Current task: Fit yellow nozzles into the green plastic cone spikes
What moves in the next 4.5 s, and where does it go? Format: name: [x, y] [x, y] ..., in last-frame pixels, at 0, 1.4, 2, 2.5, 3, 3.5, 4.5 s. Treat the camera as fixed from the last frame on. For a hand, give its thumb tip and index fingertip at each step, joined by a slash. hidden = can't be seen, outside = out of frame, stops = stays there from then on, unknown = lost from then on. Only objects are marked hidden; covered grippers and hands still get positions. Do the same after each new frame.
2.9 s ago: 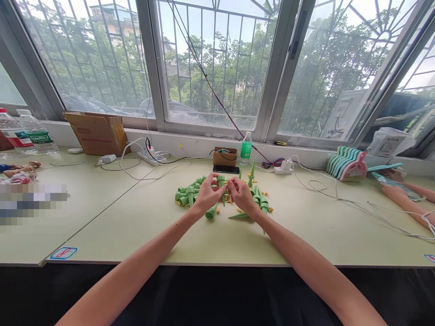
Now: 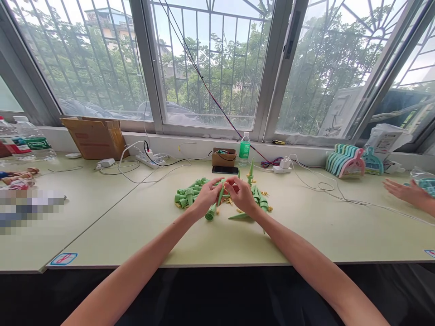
green plastic cone spike: [221, 192] [226, 185] [245, 169] [243, 165] [241, 168] stops
left hand: [227, 183]/[226, 178] [226, 190]/[227, 195] [230, 192]/[230, 190] [231, 194]/[230, 196] [232, 195]/[231, 198] stops
right hand: [226, 184]/[224, 185] [224, 185]/[226, 187] [249, 168]/[247, 170] [246, 166]/[243, 165] [243, 166]/[241, 166] [244, 165]/[242, 166] [243, 166]/[242, 160]

